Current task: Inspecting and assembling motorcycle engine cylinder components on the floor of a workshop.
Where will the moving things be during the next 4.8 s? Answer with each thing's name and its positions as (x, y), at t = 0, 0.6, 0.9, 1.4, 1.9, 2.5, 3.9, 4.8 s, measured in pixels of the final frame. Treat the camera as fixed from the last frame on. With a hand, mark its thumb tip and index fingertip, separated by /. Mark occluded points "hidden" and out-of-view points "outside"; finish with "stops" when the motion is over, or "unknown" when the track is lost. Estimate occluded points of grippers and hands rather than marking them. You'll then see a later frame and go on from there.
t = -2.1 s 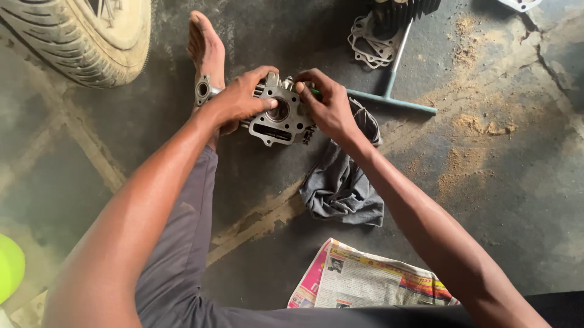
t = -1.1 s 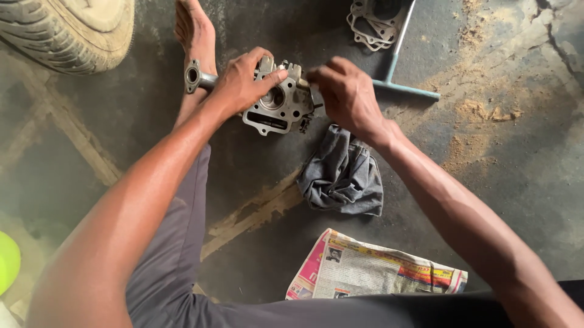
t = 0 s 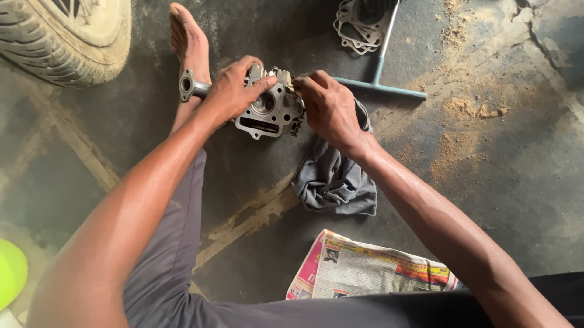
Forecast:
right hand: (304, 92)/(295, 82) (297, 96)/(293, 85) (292, 92)/(290, 80) (291, 80)/(291, 70) (294, 85)/(291, 76) (302, 83)/(294, 78) (298, 85)/(297, 82) (295, 83)/(293, 74)

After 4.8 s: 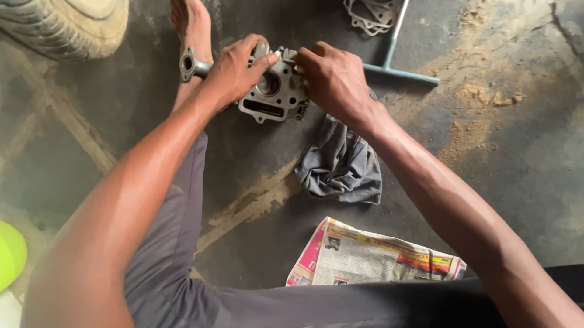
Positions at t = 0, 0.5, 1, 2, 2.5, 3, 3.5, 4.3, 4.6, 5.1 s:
small green-handled screwdriver: hidden hidden hidden (327, 97) (331, 78) hidden hidden hidden hidden hidden
left hand: (275, 57)/(263, 43) (273, 56)/(263, 44) (274, 60)/(263, 45) (283, 80)/(258, 47) (284, 88)/(262, 47) stops
right hand: (302, 69)/(300, 59) (298, 59)/(299, 51) (307, 71)/(306, 64) (333, 100)/(323, 91) (327, 78)/(323, 73) (318, 81)/(313, 75) (321, 79)/(311, 71) (317, 90)/(308, 75) (309, 86)/(307, 72) (308, 83)/(311, 75)

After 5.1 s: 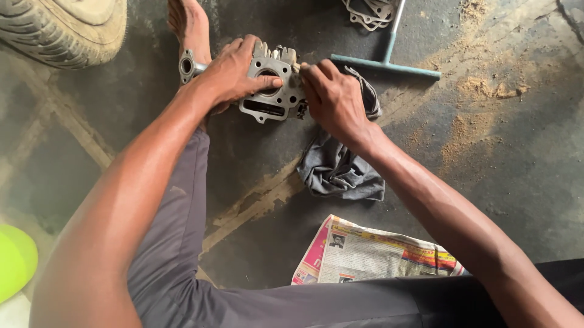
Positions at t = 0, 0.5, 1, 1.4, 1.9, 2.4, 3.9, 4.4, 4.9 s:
right hand: (303, 79)/(305, 70) (308, 80)/(306, 74) (313, 72)/(308, 64) (313, 73)/(307, 64) (312, 71)/(308, 63) (316, 65)/(313, 57) (314, 72)/(307, 57) (309, 66)/(304, 58) (310, 63)/(304, 58)

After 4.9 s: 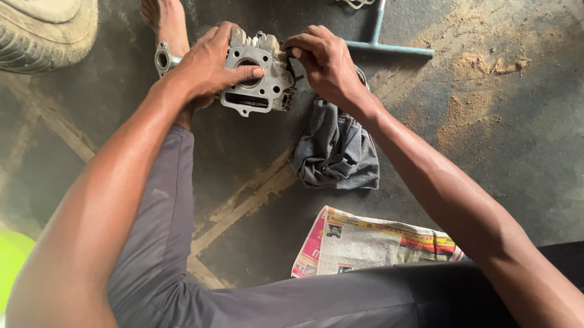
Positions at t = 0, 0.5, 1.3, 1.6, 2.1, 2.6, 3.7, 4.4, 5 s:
left hand: (260, 74)/(237, 30) (262, 74)/(239, 31) (262, 73)/(239, 32) (263, 74)/(242, 31) (264, 73)/(240, 32) (263, 73)/(239, 32) (262, 74)/(239, 32) (261, 75)/(247, 29) (257, 93)/(247, 29)
right hand: (293, 49)/(287, 44) (299, 53)/(292, 43) (296, 50)/(288, 48) (298, 49)/(293, 38) (298, 52)/(294, 43) (297, 53)/(293, 45) (299, 54)/(296, 48) (293, 62)/(292, 53) (292, 62)/(294, 72)

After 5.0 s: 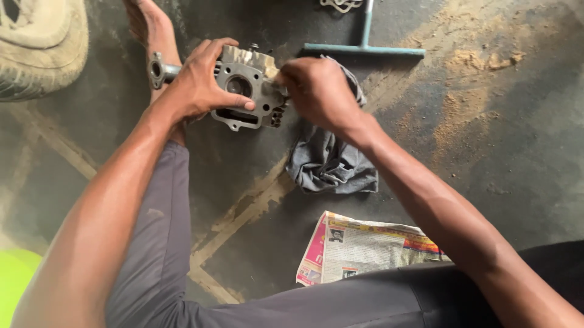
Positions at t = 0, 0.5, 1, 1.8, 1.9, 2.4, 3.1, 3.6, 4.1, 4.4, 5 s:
small green-handled screwdriver: hidden hidden hidden hidden hidden (297, 85) (296, 80) (295, 76) (299, 73) stops
right hand: (281, 76)/(284, 85) (283, 77)/(282, 71) (280, 69)/(282, 70) (284, 74)/(284, 69) (287, 75)/(285, 69) (283, 85)/(282, 78) (283, 78)/(284, 77) (281, 71)/(281, 72) (282, 62)/(284, 66) (286, 59)/(285, 64) (281, 62)/(284, 61)

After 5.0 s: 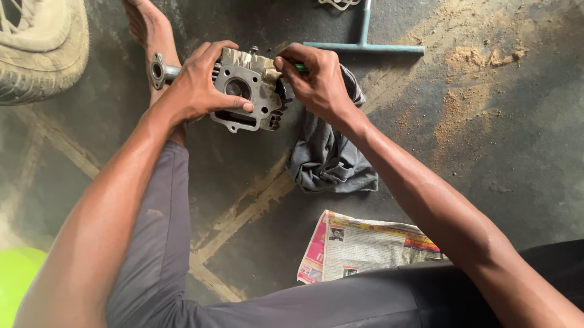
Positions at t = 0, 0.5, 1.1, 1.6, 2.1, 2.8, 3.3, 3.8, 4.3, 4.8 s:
right hand: (277, 60)/(280, 59) (272, 55)/(274, 55) (279, 57)/(282, 59) (276, 59)/(275, 59) (276, 58)/(274, 60) (277, 61)/(277, 55) (278, 68)/(278, 63) (278, 60)/(282, 59) (280, 48)/(285, 49) (273, 50)/(280, 53)

